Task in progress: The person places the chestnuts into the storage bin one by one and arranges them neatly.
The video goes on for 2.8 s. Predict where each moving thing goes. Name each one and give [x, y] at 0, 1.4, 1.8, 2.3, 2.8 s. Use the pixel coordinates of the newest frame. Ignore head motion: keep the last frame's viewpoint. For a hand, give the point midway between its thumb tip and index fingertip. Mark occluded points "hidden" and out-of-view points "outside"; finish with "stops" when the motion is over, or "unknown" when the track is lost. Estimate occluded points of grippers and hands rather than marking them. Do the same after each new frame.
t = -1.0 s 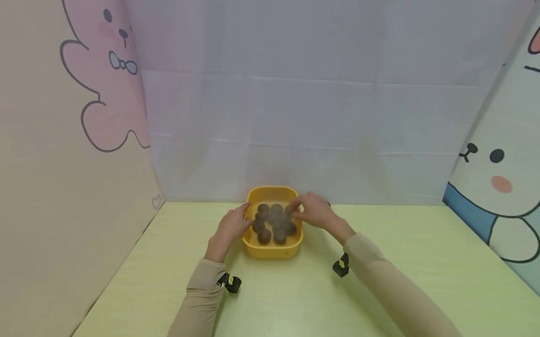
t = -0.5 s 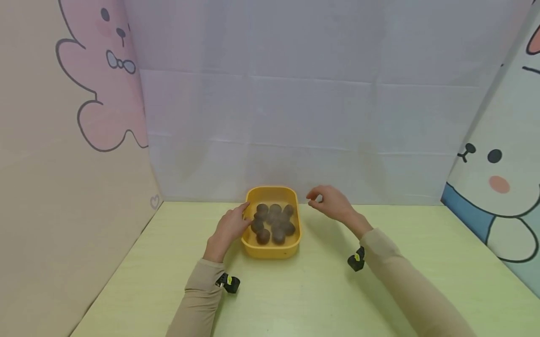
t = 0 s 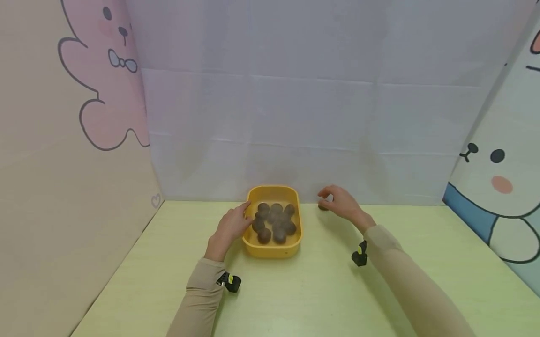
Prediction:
dark brown chestnut: [324, 205] [317, 203] [306, 208] [295, 216] [290, 227]
right hand: [318, 199] [313, 204] [303, 209] [291, 219] [287, 229]

